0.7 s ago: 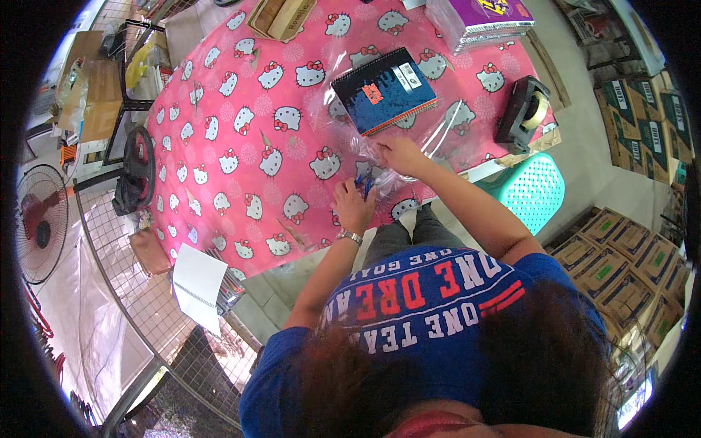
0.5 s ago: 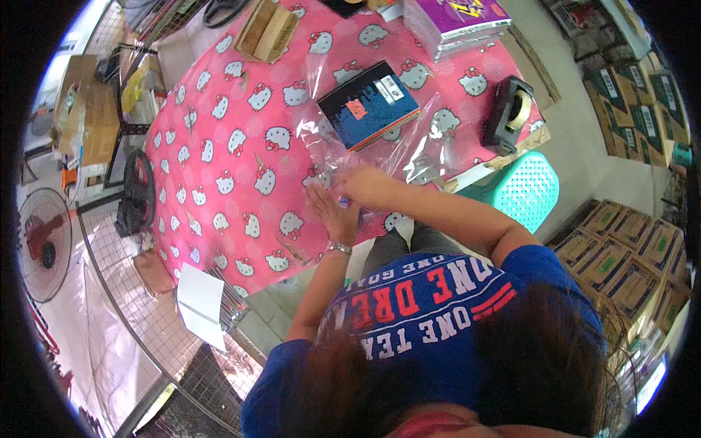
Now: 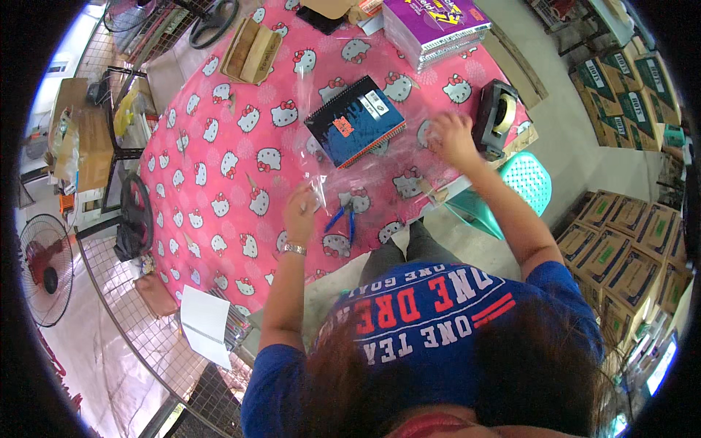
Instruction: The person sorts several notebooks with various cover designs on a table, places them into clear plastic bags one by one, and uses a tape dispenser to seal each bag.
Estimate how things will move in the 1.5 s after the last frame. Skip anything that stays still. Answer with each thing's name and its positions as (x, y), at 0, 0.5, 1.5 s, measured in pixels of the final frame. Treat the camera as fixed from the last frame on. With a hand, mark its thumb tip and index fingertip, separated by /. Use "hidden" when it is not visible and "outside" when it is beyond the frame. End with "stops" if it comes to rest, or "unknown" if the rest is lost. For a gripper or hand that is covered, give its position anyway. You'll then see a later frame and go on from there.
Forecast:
clear plastic bag: (372, 153) (373, 124) (363, 129)
left hand: (319, 196)/(317, 194) (354, 178)/(345, 168) (393, 174)/(384, 144)
right hand: (432, 142)/(427, 131) (412, 86)/(410, 83) (380, 87)/(376, 82)

